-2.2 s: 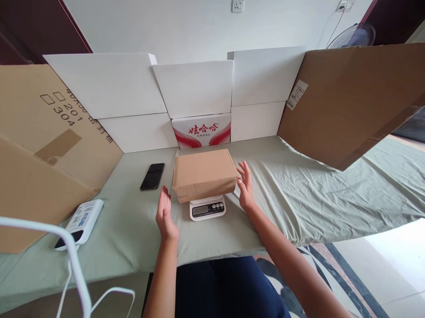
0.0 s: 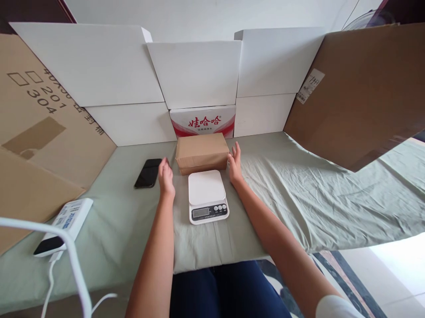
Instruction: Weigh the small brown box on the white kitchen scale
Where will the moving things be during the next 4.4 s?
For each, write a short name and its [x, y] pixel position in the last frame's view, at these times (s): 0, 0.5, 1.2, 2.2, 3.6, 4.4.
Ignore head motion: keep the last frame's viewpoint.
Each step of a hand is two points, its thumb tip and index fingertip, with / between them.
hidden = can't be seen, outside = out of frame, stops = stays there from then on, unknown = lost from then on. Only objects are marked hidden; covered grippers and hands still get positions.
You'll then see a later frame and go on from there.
small brown cardboard box: [203, 153] [203, 153] [203, 152] [201, 148] [205, 174] [205, 174]
left hand: [164, 164]/[167, 157] [158, 165]/[163, 157] [171, 164]/[177, 158] [167, 177]/[171, 161] [168, 208]/[172, 187] [166, 209]/[170, 187]
right hand: [229, 154]/[235, 142] [233, 153]/[237, 144] [227, 155]/[228, 144] [227, 166]/[236, 145] [234, 186]/[239, 164] [238, 184]/[242, 163]

